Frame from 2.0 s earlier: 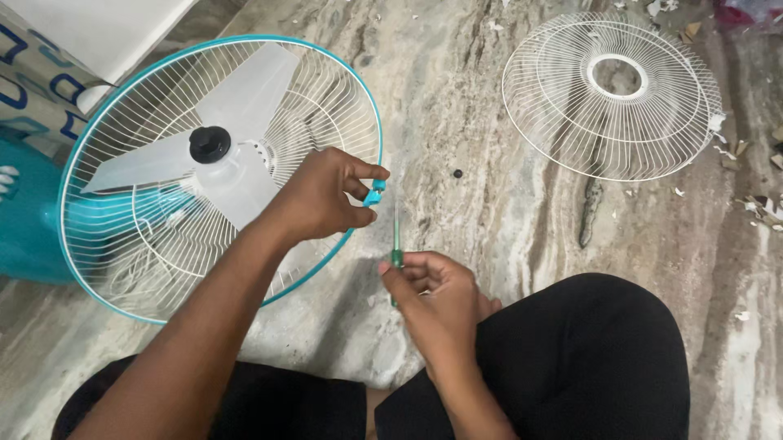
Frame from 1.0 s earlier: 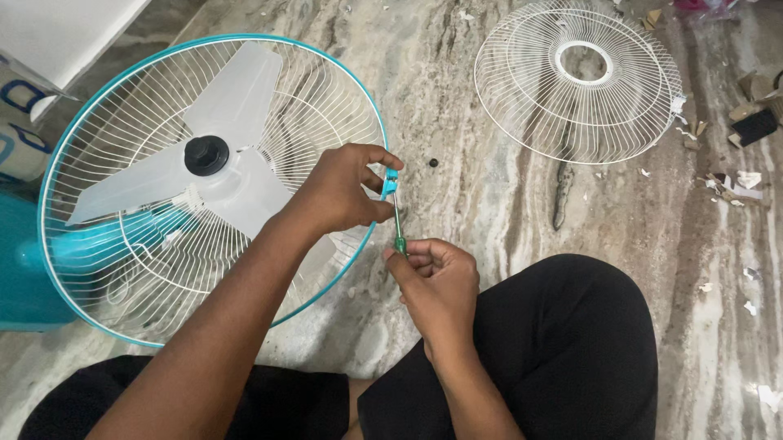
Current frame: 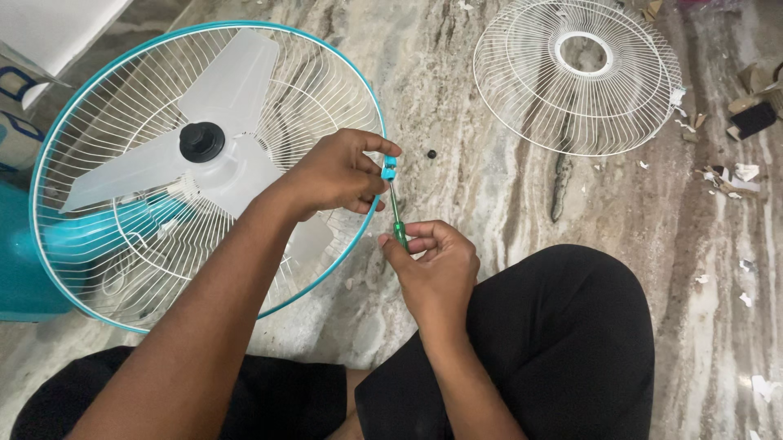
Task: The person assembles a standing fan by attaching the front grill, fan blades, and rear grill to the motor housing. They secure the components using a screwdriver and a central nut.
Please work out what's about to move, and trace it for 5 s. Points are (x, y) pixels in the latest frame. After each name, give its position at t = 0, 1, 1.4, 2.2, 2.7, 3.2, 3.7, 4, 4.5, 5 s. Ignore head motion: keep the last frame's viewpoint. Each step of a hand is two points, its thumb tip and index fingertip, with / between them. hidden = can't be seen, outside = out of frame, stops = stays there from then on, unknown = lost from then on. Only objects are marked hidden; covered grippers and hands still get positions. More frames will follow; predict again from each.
right hand: (384, 236)/(401, 235) (383, 231)/(393, 234) (399, 229)/(384, 236) (376, 245)/(388, 239) (376, 243)/(389, 238) (377, 244)/(389, 237) (377, 244)/(389, 237) (379, 245)/(390, 236) (378, 244)/(390, 237) (388, 237)/(389, 239)

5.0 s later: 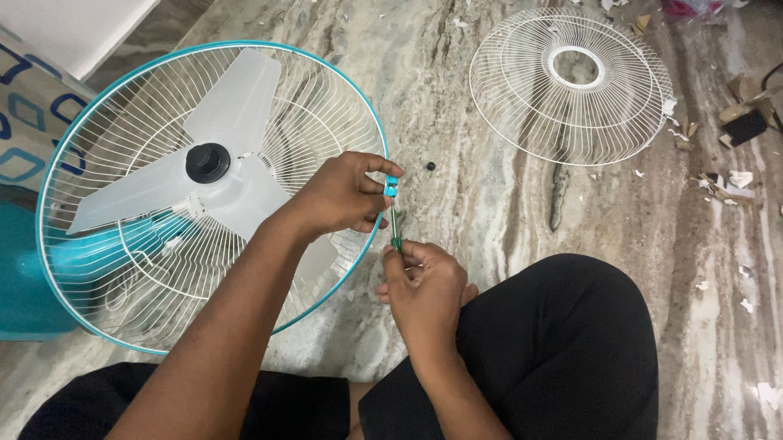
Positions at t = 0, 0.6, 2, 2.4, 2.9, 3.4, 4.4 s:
left hand: (387, 206)/(400, 180) (387, 204)/(401, 179) (381, 215)/(392, 166) (380, 215)/(393, 166) (381, 216)/(393, 165) (382, 215)/(395, 165) (378, 216)/(398, 172)
right hand: (387, 251)/(388, 253) (379, 251)/(377, 256) (385, 241)/(399, 235) stops

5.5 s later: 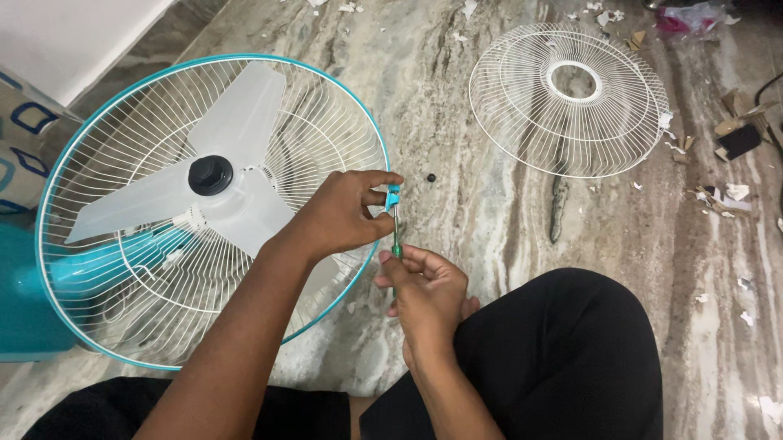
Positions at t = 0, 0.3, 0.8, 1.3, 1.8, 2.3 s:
right hand: (385, 257)/(396, 248) (397, 254)/(391, 249) (404, 253)/(395, 257) (394, 260)/(403, 245) (408, 252)/(399, 243) (385, 261)/(398, 245)

